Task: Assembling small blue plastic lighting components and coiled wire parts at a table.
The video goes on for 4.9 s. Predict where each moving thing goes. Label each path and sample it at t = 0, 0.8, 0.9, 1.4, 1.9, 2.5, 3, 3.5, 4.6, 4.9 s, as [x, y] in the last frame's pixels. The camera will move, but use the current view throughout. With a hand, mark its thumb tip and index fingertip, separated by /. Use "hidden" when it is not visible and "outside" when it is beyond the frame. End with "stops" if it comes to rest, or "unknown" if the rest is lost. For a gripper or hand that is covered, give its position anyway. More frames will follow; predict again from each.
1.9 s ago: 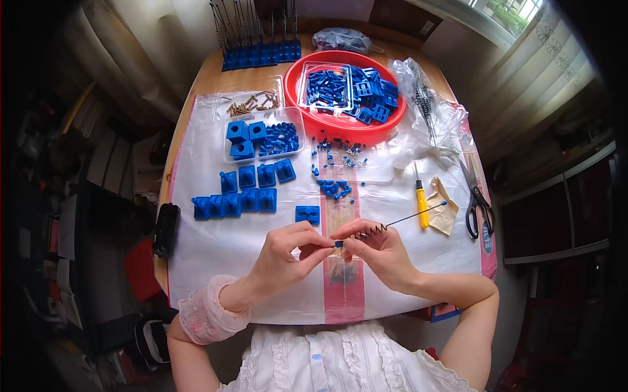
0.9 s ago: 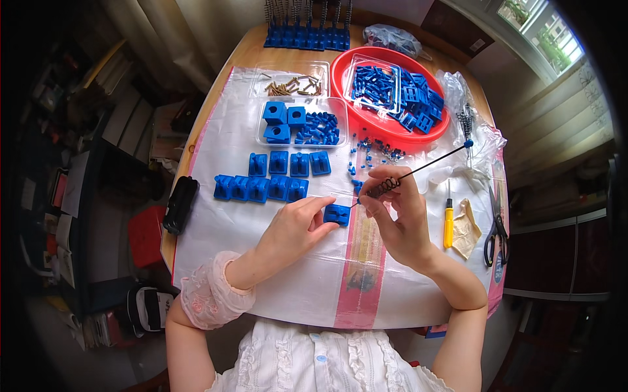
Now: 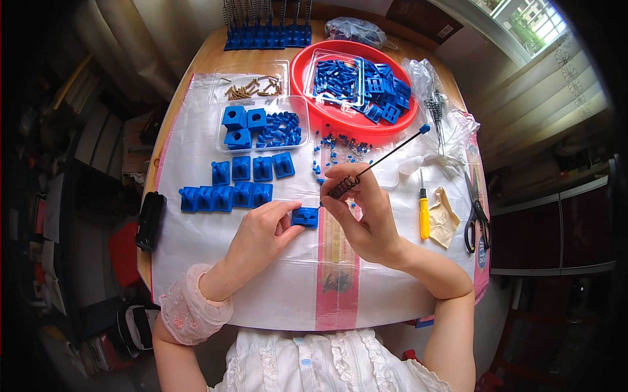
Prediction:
metal rod with black coil spring and blue tip: [369, 169] [358, 179] [357, 181] [355, 183] [353, 185] [350, 190] [343, 193] [340, 196] [348, 198] [348, 194]
right hand: [326, 200]/[329, 174] [320, 205]/[322, 180] [320, 206]/[321, 183] [321, 207]/[320, 185] [320, 208]/[317, 186] [319, 209]/[314, 191] [318, 211]/[312, 193] [317, 214]/[309, 197] [316, 212]/[315, 199] [319, 211]/[314, 195]

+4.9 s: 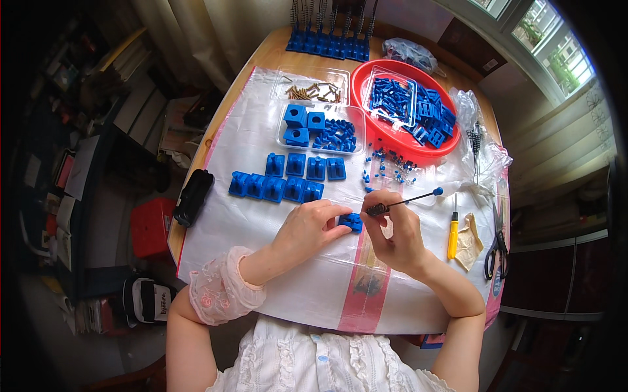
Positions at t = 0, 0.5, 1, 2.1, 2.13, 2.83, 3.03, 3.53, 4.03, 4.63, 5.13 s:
metal rod with black coil spring and blue tip: [395, 204] [389, 206] [384, 216] [394, 202] [394, 202] [388, 206] [388, 206] [399, 202] [387, 211] [383, 207] [383, 205]

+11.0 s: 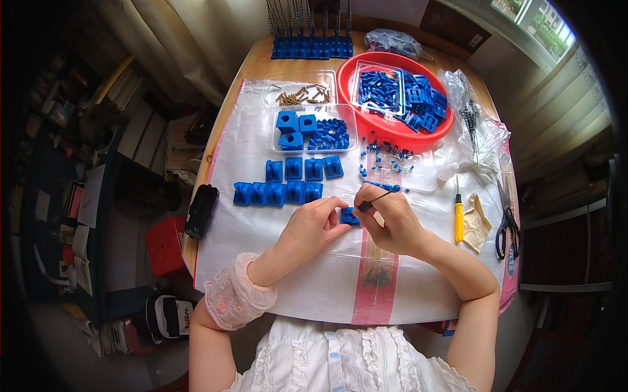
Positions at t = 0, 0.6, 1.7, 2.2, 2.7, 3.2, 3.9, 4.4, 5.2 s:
metal rod with black coil spring and blue tip: hidden [373, 201] [369, 196] [360, 194] [351, 196] [344, 197] [352, 194] stops
small white glue bottle: [444, 174] [444, 174] [444, 174] [444, 174] [444, 174] [446, 173] [470, 185] [471, 191] [461, 199]
left hand: [348, 227]/[344, 210] [348, 227]/[346, 207] [367, 209]/[359, 182] [361, 209]/[356, 198] [357, 211]/[355, 201] [355, 211]/[356, 200] [358, 209]/[357, 199] [357, 207]/[353, 199] [357, 208]/[350, 202]

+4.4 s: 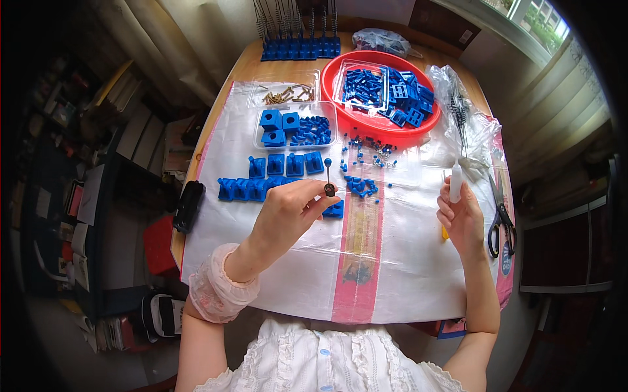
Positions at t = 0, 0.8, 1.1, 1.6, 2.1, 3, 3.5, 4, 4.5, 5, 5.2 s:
small white glue bottle: [455, 183] [447, 193] [439, 197] [432, 204] [425, 204] stops
right hand: [467, 180]/[447, 179] [457, 188]/[451, 188] [449, 191]/[439, 194] [436, 196]/[433, 202] [428, 198]/[424, 199] [420, 198]/[414, 200] stops

